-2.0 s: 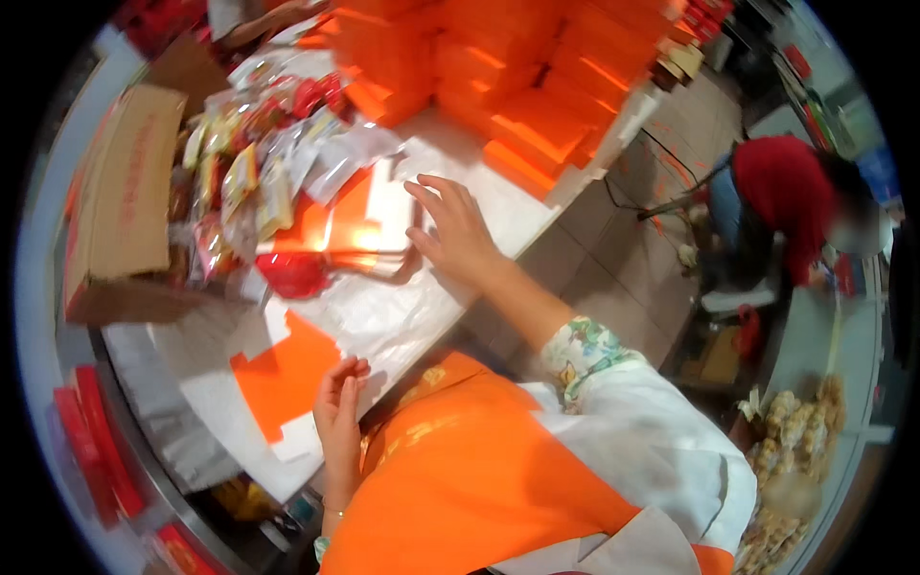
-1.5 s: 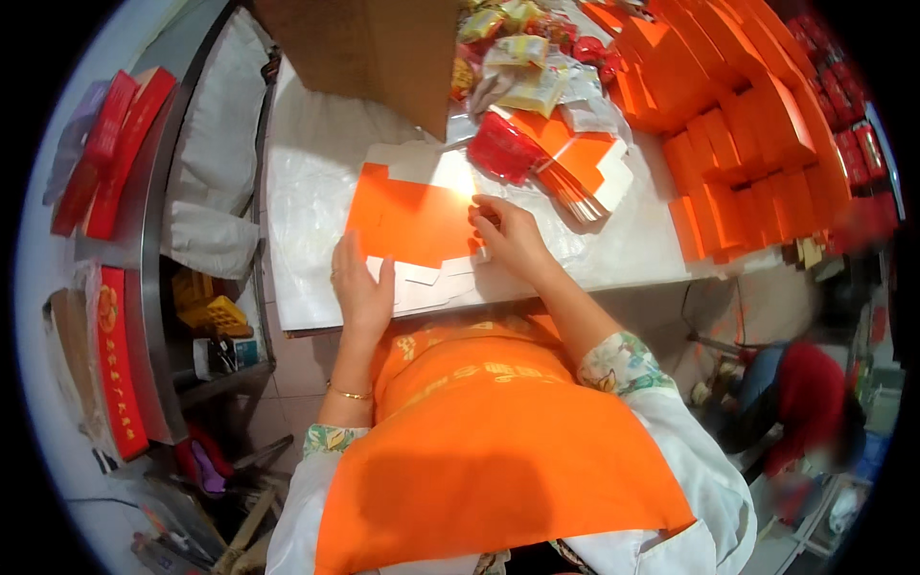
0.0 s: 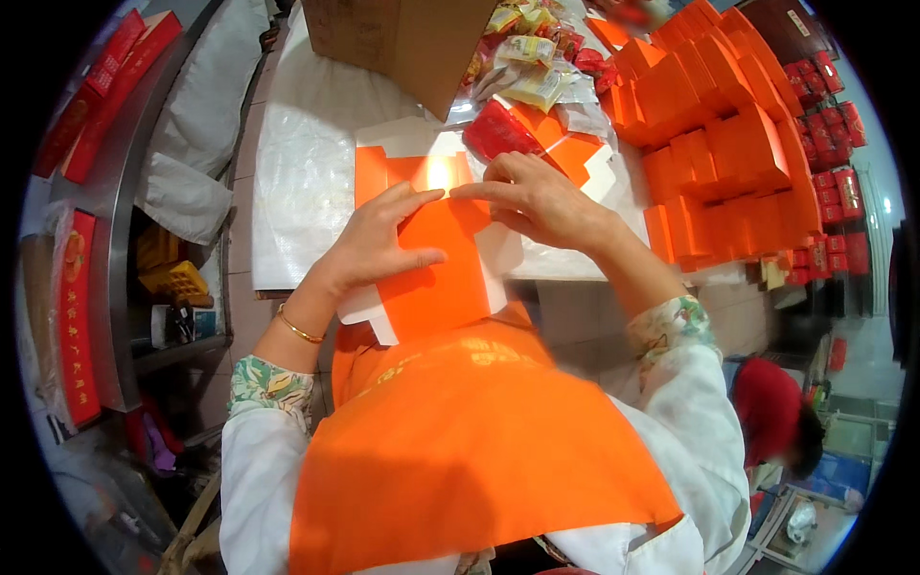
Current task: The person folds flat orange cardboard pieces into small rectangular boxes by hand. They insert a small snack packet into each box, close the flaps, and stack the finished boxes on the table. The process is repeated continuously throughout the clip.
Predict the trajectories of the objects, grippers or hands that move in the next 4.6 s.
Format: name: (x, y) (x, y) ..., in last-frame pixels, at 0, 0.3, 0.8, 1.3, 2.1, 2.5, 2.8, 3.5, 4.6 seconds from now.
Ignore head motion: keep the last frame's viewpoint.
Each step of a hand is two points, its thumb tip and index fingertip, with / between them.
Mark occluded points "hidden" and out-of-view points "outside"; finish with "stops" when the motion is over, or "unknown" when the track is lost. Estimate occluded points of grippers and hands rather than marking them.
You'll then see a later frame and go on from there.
orange cardboard box: (431, 266) (443, 274) (424, 253) (486, 231) (516, 256) (495, 233) (489, 256) (492, 278) (536, 285)
left hand: (440, 260)/(437, 196) (443, 282)/(440, 199) (405, 245)/(398, 223) (469, 227)/(442, 192) (464, 191)/(464, 194) (444, 143)/(448, 172) (445, 173)/(454, 189) (447, 190)/(454, 191) (488, 202)/(496, 203)
right hand: (500, 211)/(461, 192) (483, 215)/(461, 204) (497, 150)/(492, 115) (519, 197)/(541, 157) (549, 186)/(525, 199) (523, 155)/(513, 181) (514, 186)/(508, 178) (521, 213)/(501, 209) (553, 217)/(525, 204)

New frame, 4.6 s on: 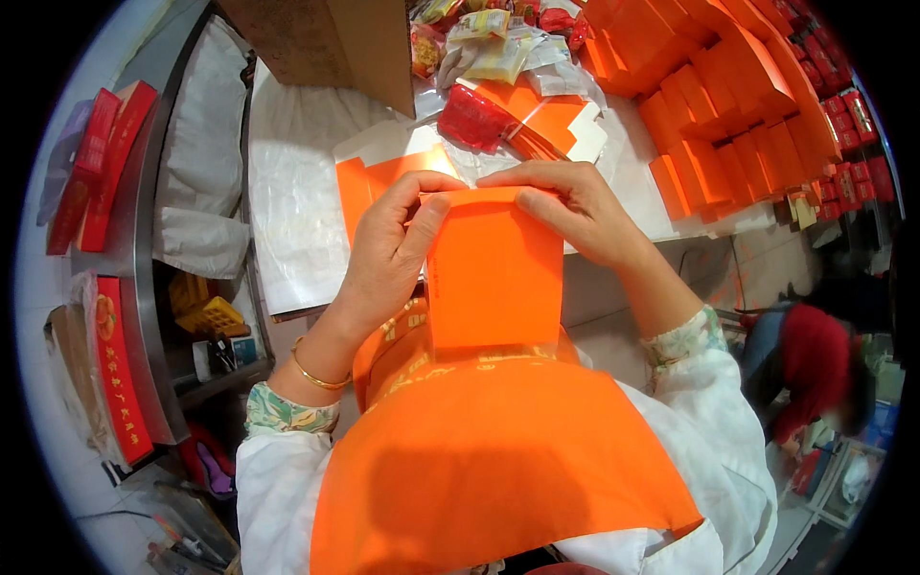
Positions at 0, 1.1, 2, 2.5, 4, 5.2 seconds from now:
orange cardboard box: (494, 273) (501, 294) (477, 284) (484, 298) (369, 192) (438, 208)
clear white snack packet: (558, 81) (558, 81) (558, 81) (558, 81) (558, 81) (438, 170)
left hand: (443, 195)/(457, 193) (439, 231)/(474, 219) (435, 248)/(459, 208) (469, 263)/(472, 211) (346, 214)/(342, 198) (454, 221)/(419, 175)
right hand: (520, 194)/(493, 187) (547, 221)/(508, 211) (523, 248)/(479, 219) (517, 269)/(475, 238) (448, 223)/(444, 183) (482, 176)/(447, 146)

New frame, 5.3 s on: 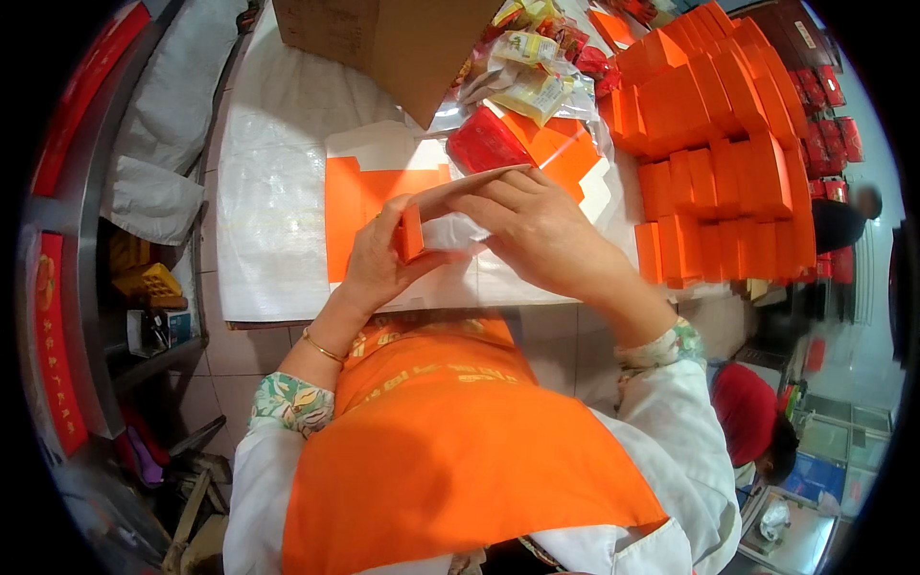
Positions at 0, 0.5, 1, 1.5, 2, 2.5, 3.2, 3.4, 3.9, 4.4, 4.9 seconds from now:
orange cardboard box: (436, 240) (439, 242) (461, 244) (448, 238) (449, 239) (449, 238) (449, 234) (453, 232) (455, 234) (438, 233) (452, 233)
left hand: (450, 257)/(423, 199) (442, 258)/(418, 191) (416, 209)/(431, 195) (402, 195)/(416, 192) (410, 202)/(425, 191) (411, 202)/(419, 191) (413, 190)/(427, 186) (427, 209)/(430, 193) (393, 236)/(440, 204) (395, 235)/(425, 203) (408, 240)/(414, 211)
right hand: (486, 232)/(467, 203) (497, 231)/(491, 208) (508, 207)/(485, 179) (483, 193)/(473, 162) (488, 193)/(479, 181) (484, 210)/(475, 200) (468, 223)/(479, 195) (467, 224)/(478, 201) (463, 256)/(475, 205) (450, 248)/(443, 199) (489, 243)/(485, 196)

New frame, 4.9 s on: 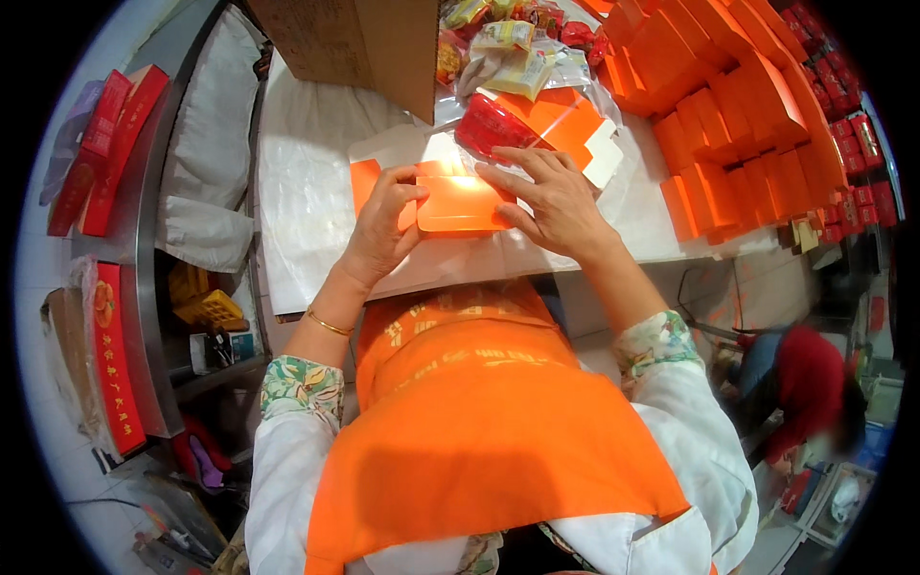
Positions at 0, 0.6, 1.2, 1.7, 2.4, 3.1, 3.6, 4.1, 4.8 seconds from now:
orange cardboard box: (463, 206) (461, 203) (461, 223) (473, 247) (489, 286) (496, 292) (504, 255) (717, 193) (721, 195)
left hand: (428, 220)/(424, 191) (439, 208)/(453, 169) (446, 195)/(454, 173) (463, 223)/(448, 188) (477, 255)/(454, 208) (471, 264)/(469, 237) (476, 228)/(464, 193) (481, 241)/(463, 192) (450, 255)/(450, 228)
right hand: (499, 209)/(484, 166) (478, 207)/(463, 160) (485, 196)/(465, 168) (500, 207)/(479, 185) (514, 248)/(484, 232) (517, 271)/(507, 234) (517, 292)/(530, 248) (735, 211)/(727, 207) (609, 191)/(608, 180)

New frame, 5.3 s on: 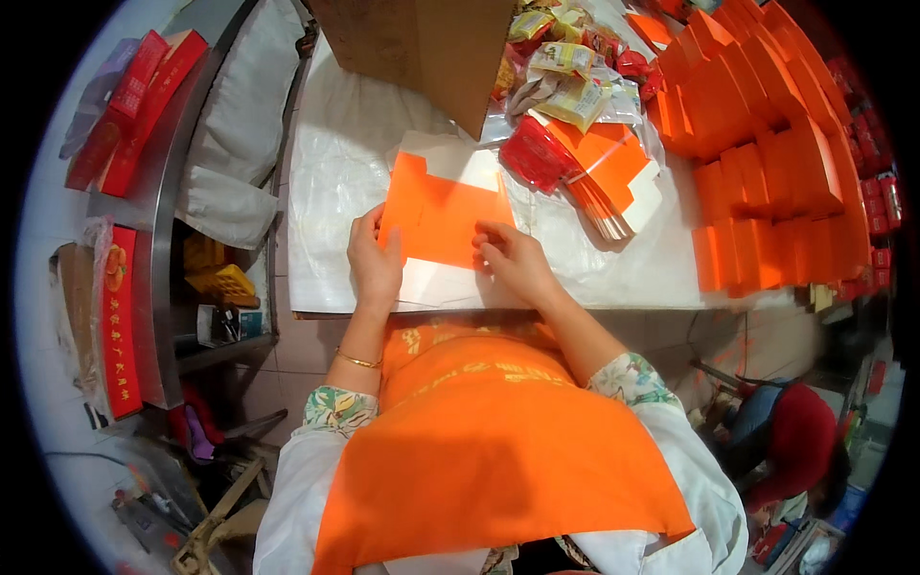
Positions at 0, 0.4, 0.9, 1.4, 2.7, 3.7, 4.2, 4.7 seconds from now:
orange cardboard box: (446, 218) (461, 274) (484, 311) (479, 289) (515, 264) (539, 304) (520, 278) (537, 321)
left hand: (396, 228)/(384, 207) (413, 221)/(431, 220) (459, 265)/(478, 234) (464, 276)/(454, 254) (501, 269)/(469, 207) (500, 262)/(495, 226) (463, 190)/(498, 209) (481, 231)/(497, 245)
right hand: (482, 250)/(477, 228) (528, 224)/(496, 159) (561, 260)/(518, 231) (561, 200)/(562, 148) (548, 242)/(570, 188) (599, 244)/(568, 226) (562, 213)/(553, 214) (603, 237)/(581, 226)

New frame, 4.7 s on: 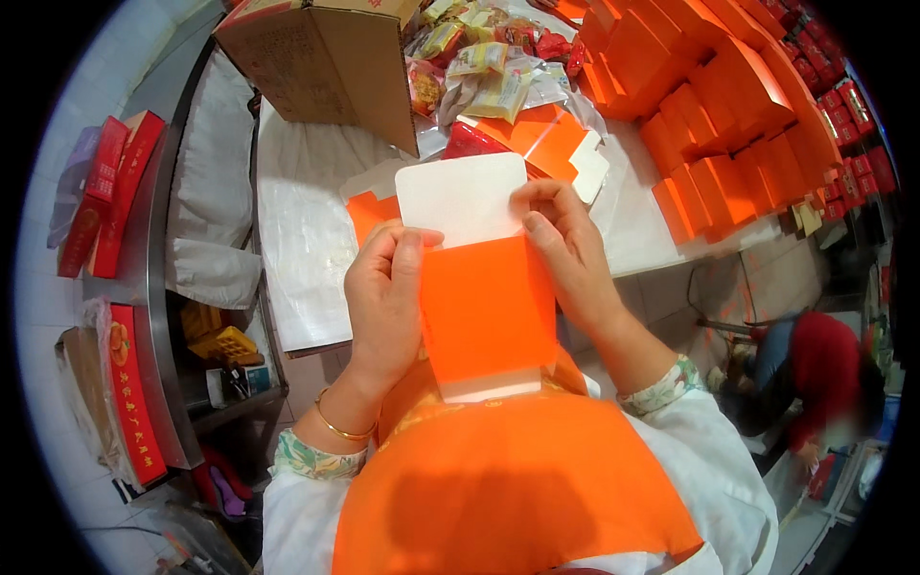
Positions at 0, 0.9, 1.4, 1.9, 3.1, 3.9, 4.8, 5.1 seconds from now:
orange cardboard box: (486, 305) (478, 340) (491, 349) (490, 349) (493, 345) (497, 349) (500, 301) (446, 243)
left hand: (414, 234)/(437, 245) (420, 268)/(438, 277) (434, 290)/(447, 273) (437, 302)/(424, 255) (476, 326)/(480, 284) (459, 303)/(485, 287) (413, 261)/(411, 228) (432, 303)/(408, 263)
right hand: (532, 210)/(514, 207) (501, 263)/(490, 271) (522, 268)/(488, 277) (465, 300)/(435, 286) (526, 315)/(500, 270) (537, 293)/(503, 279) (542, 248)/(515, 233) (515, 239)/(495, 216)

